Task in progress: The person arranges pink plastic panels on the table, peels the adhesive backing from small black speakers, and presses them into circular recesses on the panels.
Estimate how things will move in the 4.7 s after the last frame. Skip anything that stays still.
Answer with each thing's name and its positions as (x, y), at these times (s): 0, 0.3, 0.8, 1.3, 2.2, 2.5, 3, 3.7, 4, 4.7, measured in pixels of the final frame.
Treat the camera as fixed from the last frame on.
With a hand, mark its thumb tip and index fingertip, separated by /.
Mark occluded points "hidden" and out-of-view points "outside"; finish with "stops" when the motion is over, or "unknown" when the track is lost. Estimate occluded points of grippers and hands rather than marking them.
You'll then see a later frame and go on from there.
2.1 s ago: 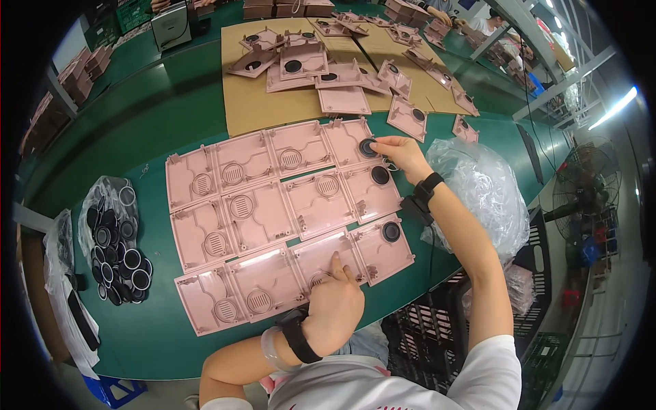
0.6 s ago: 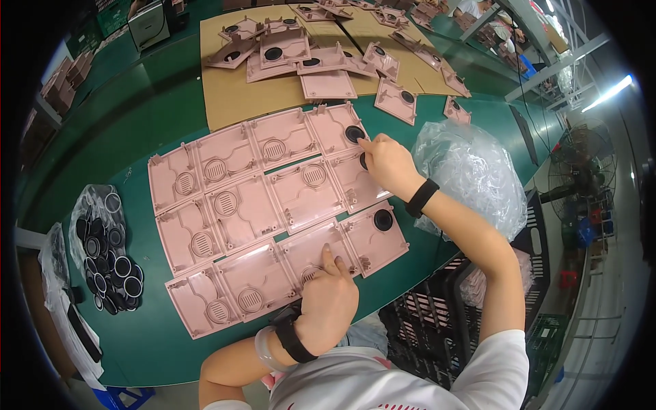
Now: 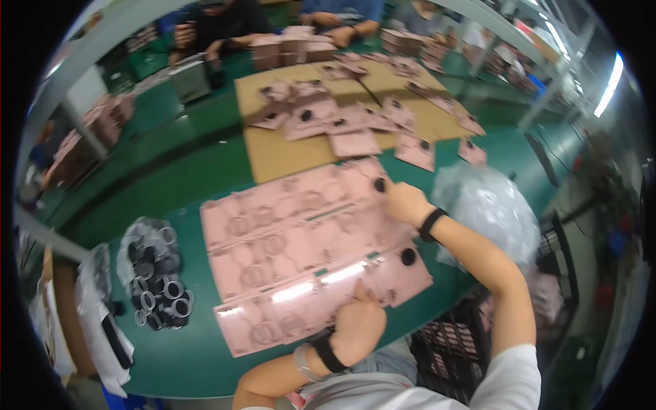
left hand: (365, 312)/(361, 295) (377, 310)/(372, 299) (429, 307)/(406, 301) (354, 248)/(376, 248) (353, 257)/(372, 253) (375, 268)/(379, 265) (382, 270)/(380, 270) stops
right hand: (390, 197)/(391, 191) (399, 200)/(397, 194) (397, 199)/(394, 182) (392, 248)/(382, 233) (400, 252)/(397, 256) (402, 249)/(396, 253) (398, 256)/(394, 251) (396, 267)/(397, 259) (395, 267)/(396, 260) (392, 271)/(395, 262)

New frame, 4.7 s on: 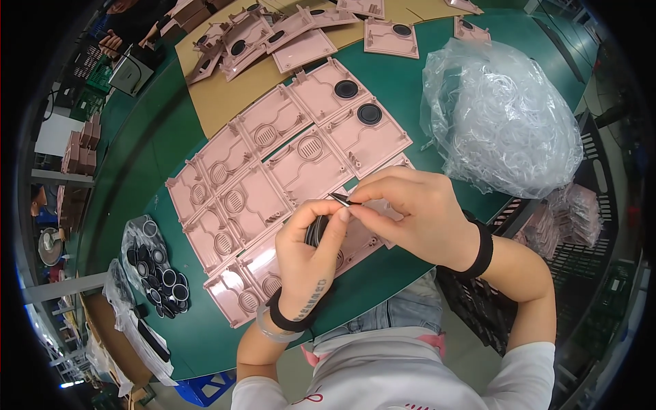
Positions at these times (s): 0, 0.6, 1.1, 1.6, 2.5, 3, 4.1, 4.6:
round black speaker: (341, 199) (337, 201) (338, 196) (353, 203) (337, 209) (328, 257) stops
stack of black speakers: (318, 231) (320, 232) (327, 237) (321, 231) (297, 250) hidden hidden (352, 330)
left hand: (344, 212)/(344, 210) (344, 214)/(341, 211) (342, 215)/(337, 219) (348, 219)/(345, 222) (321, 229)/(327, 223) (335, 313)/(331, 293) (354, 317)/(347, 300) (356, 311)/(376, 306)
right hand: (362, 210)/(360, 197) (363, 209)/(362, 197) (365, 211)/(362, 197) (401, 174)/(370, 167) (363, 210)/(361, 193) (341, 249)/(341, 241) (340, 249)/(344, 233) (340, 249)/(348, 238)

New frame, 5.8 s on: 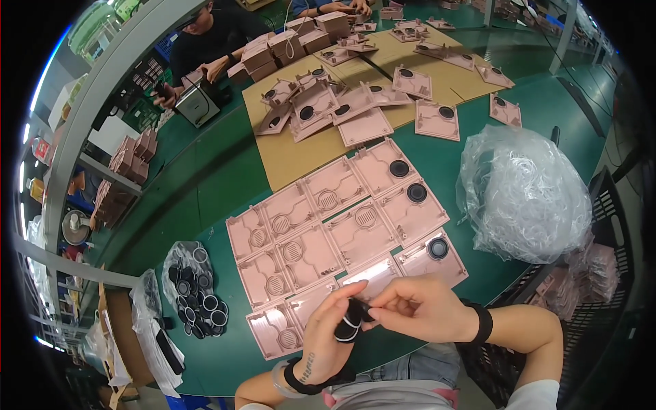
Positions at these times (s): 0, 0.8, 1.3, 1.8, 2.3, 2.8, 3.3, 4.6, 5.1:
round black speaker: (365, 312) (383, 266) (383, 258) (377, 263) (382, 260) (380, 261) (380, 262) (385, 270) (365, 302)
stack of black speakers: (348, 321) (347, 292) (347, 301) (340, 292) (346, 292) (345, 291) (346, 291) (356, 294) (326, 319)
white adhesive backing rings: hidden hidden hidden hidden hidden hidden hidden (402, 270) (426, 250)
left hand: (343, 301)/(363, 286) (376, 281)/(374, 278) (347, 268)/(369, 275) (365, 281)/(367, 275) (375, 280)/(376, 277) (376, 279)/(375, 277) (376, 280)/(375, 279) (380, 286)/(374, 288) (349, 312)/(358, 316)
right hand: (374, 324)/(377, 312) (403, 264)/(407, 262) (407, 266)/(405, 258) (399, 279)/(397, 265) (392, 279)/(394, 269) (392, 279)/(394, 269) (391, 281)/(392, 270) (409, 248)/(399, 238) (388, 299)/(387, 287)

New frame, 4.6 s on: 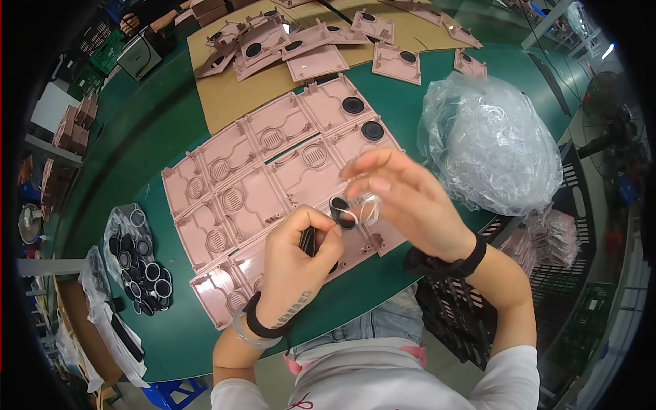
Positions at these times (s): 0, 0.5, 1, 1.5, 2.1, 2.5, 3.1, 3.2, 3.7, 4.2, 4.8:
round black speaker: (342, 212) (321, 250) (321, 153) (321, 154) (322, 153) (323, 154) (316, 156) stops
stack of black speakers: (310, 241) (277, 274) (273, 295) (271, 295) (272, 296) (271, 295) (270, 296) (270, 299) (269, 301) (270, 299) (304, 289)
white adhesive backing rings: (366, 208) (393, 186) hidden hidden hidden hidden (380, 147) (379, 152) hidden hidden (566, 360)
left hand: (338, 230)/(331, 233) (303, 263)/(314, 268) (290, 292)/(301, 292) (288, 289)/(295, 290) (287, 288)/(295, 287) (286, 288)/(293, 288) (285, 289)/(294, 289) (284, 289)/(293, 289) (267, 277)/(283, 278) (266, 277)/(285, 275) (299, 264)/(320, 255)
right hand: (375, 179)/(362, 170) (348, 246)/(348, 231) (332, 153)/(336, 149) (333, 152)/(338, 150) (335, 152)/(340, 149) (335, 153)/(340, 148) (335, 167)/(335, 152) (331, 176)/(333, 160) (317, 179)/(325, 154) (411, 233)/(400, 233) outside

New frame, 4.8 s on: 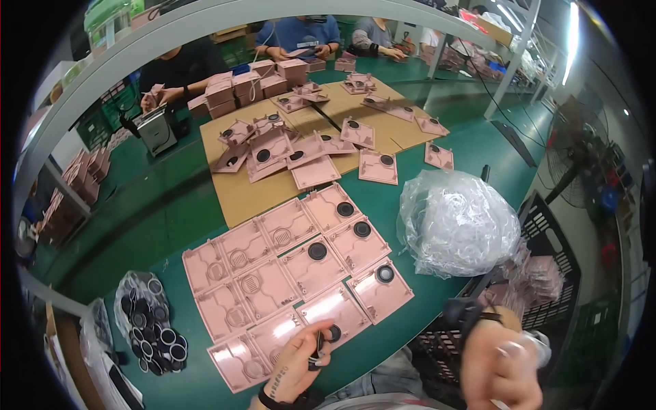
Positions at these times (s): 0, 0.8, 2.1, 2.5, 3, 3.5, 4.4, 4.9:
round black speaker: hidden (351, 274) (344, 282) (343, 287) (341, 284) (348, 295) (322, 269) (288, 234)
stack of black speakers: (316, 352) (317, 312) (319, 312) (323, 316) (329, 316) (327, 313) (254, 370) (250, 367)
white adhesive backing rings: (533, 348) hidden hidden (397, 262) (396, 266) (370, 288) hidden hidden
left hand: (310, 332)/(326, 326) (342, 296)/(340, 284) (344, 299)/(342, 298) (344, 300)/(342, 299) (347, 300)/(341, 301) (346, 303)/(342, 306) (250, 352)/(259, 355) (248, 351)/(253, 352)
right hand: outside (364, 274)/(365, 267) (359, 293)/(358, 283) (358, 296)/(359, 285) (356, 295)/(357, 286) (379, 262)/(368, 257) (324, 267)/(323, 259) (284, 229)/(287, 226)

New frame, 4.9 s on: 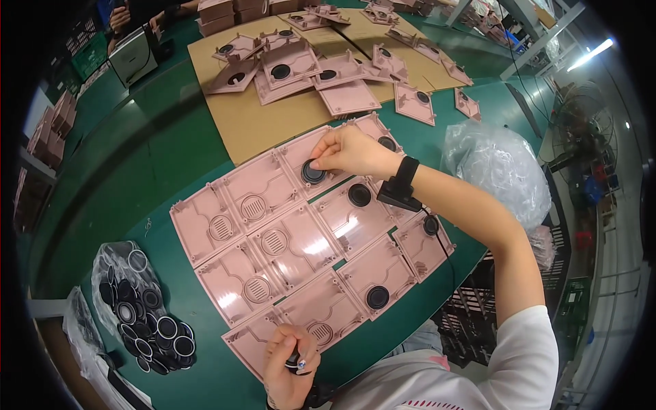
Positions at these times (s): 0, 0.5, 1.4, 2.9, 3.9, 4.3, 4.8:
stack of black speakers: (294, 358) (298, 358) (297, 355) (369, 327) (386, 291) (395, 297) (381, 296)
left hand: (287, 336)/(294, 337) (290, 336)/(298, 336) (290, 336)/(296, 335) (360, 301)/(362, 276) (372, 262)/(387, 246) (385, 266)/(395, 257) (403, 272)/(396, 258)
right hand: (315, 165)/(316, 160) (315, 169)/(317, 164) (314, 175)/(320, 163) (382, 320)/(384, 301) (412, 279)/(408, 266) (410, 283)/(414, 269) (418, 280)/(418, 267)

